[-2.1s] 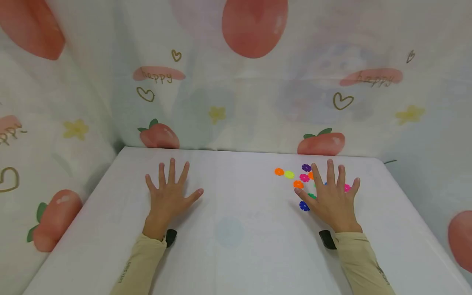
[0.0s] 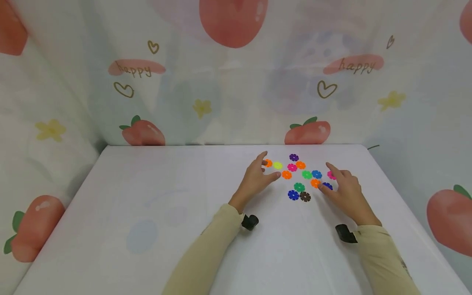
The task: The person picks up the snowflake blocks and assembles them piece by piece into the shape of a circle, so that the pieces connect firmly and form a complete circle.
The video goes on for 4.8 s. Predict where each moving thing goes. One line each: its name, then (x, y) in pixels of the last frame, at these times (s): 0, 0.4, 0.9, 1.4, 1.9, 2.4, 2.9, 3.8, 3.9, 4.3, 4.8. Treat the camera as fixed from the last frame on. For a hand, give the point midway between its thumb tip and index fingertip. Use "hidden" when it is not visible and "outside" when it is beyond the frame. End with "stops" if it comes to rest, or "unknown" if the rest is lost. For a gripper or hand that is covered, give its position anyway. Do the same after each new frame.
dark blue snowflake block: (294, 195) (294, 195) (294, 193) (290, 193) (251, 174) (236, 172) (230, 172) (229, 177) (229, 177) (232, 180) (236, 180)
brown snowflake block: (305, 197) (305, 197) (305, 195) (305, 195) (308, 186) (302, 180) (287, 176) (263, 175) (260, 175) (250, 178) (244, 177)
left hand: (282, 163) (296, 181) (302, 193) (296, 190) (258, 173) (243, 172) (237, 174) (236, 179) (236, 179) (239, 181) (244, 181)
right hand: (330, 176) (320, 187) (312, 194) (316, 195) (318, 185) (311, 176) (298, 172) (273, 171) (271, 171) (261, 173) (255, 174)

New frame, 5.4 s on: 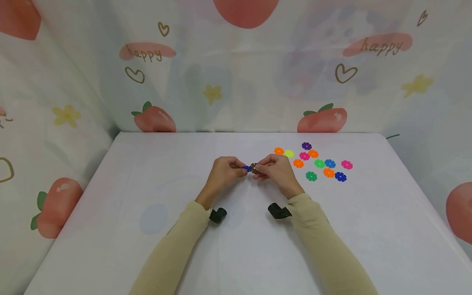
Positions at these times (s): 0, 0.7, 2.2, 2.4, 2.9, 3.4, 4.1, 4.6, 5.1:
dark blue snowflake block: (247, 168) (245, 166) (231, 167) (230, 166) (230, 167) (232, 168) (236, 170) (241, 171) (243, 170)
brown snowflake block: (254, 168) (250, 166) (238, 166) (237, 166) (238, 166) (239, 168) (242, 169) (248, 169) (249, 170)
dark green snowflake block: (311, 176) (311, 176) (311, 175) (311, 175) (313, 173) (300, 170) (276, 169) (263, 169) (259, 170)
left hand: (255, 171) (252, 168) (238, 170) (238, 170) (238, 170) (240, 171) (243, 174) (249, 174) (251, 175)
right hand: (265, 165) (262, 162) (315, 175) (316, 176) (322, 174) (310, 168) (285, 169) (273, 170) (270, 172)

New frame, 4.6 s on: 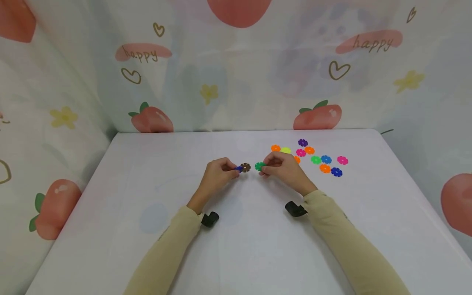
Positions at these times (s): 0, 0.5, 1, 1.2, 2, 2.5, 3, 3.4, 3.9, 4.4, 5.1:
dark blue snowflake block: (239, 169) (241, 168) (239, 167) (239, 167) (237, 162) (236, 167) (236, 174) (236, 176) (235, 177) (232, 178) (230, 179)
brown snowflake block: (246, 167) (247, 167) (245, 166) (245, 166) (242, 161) (242, 162) (243, 169) (242, 171) (239, 172) (237, 173) (235, 174)
dark green snowflake block: (260, 166) (257, 167) (253, 167) (253, 166) (248, 161) (249, 161) (249, 165) (249, 167) (246, 168) (244, 169) (242, 170)
left hand: (246, 172) (248, 172) (246, 171) (247, 171) (245, 167) (246, 160) (252, 164) (251, 166) (248, 167) (246, 168) (244, 169)
right hand: (270, 167) (267, 169) (264, 169) (263, 169) (259, 165) (260, 164) (260, 167) (272, 163) (296, 159) (320, 160) (339, 169)

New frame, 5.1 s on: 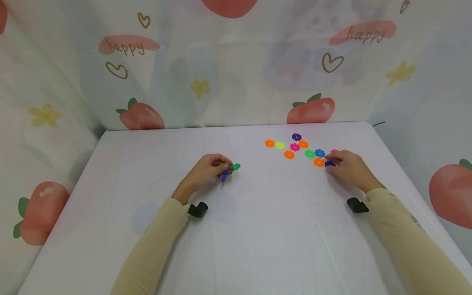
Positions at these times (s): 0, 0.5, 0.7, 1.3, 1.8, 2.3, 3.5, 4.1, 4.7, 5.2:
dark blue snowflake block: (223, 176) (223, 177) (224, 177) (226, 178) (228, 179) (230, 182) (232, 185) (230, 184) (235, 193) (234, 194)
brown snowflake block: (229, 170) (228, 171) (229, 171) (231, 173) (232, 174) (235, 176) (237, 179) (234, 178) (234, 185) (233, 185)
dark green snowflake block: (236, 166) (236, 167) (236, 168) (238, 168) (239, 169) (241, 172) (243, 174) (240, 172) (238, 176) (238, 178)
dark blue snowflake block: (330, 164) (331, 166) (329, 166) (307, 165) (288, 167) (269, 168) (249, 169) (245, 168) (243, 171) (243, 172)
left hand: (238, 166) (238, 167) (238, 167) (240, 168) (242, 169) (245, 171) (246, 174) (244, 173) (249, 171) (249, 171)
right hand: (333, 163) (338, 166) (337, 164) (316, 162) (297, 164) (278, 165) (259, 166) (255, 167) (252, 167) (262, 155)

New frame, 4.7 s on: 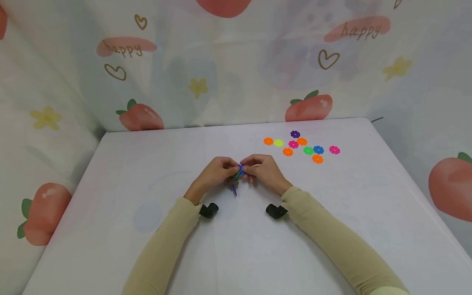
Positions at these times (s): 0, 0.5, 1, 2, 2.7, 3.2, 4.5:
orange snowflake block: (268, 141) (268, 141) (268, 141) (269, 143) (264, 151) (253, 161) (244, 170)
right hand: (251, 165) (260, 153) (273, 142) (274, 144) (272, 150) (261, 161) (252, 172)

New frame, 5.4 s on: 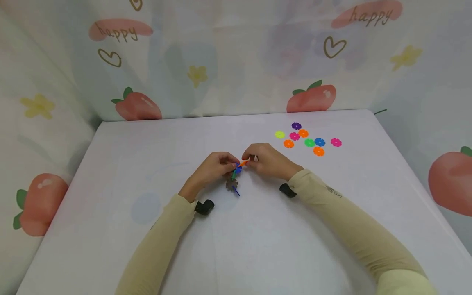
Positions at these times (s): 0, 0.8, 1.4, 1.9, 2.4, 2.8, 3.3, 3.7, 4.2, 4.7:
neon yellow snowflake block: (280, 134) (280, 135) (280, 136) (280, 133) (282, 133) (281, 134) (275, 134) (265, 140) (254, 148) (246, 156)
right hand: (252, 163) (273, 140) (285, 138) (288, 136) (291, 134) (291, 133) (284, 135) (274, 141) (262, 148) (253, 154)

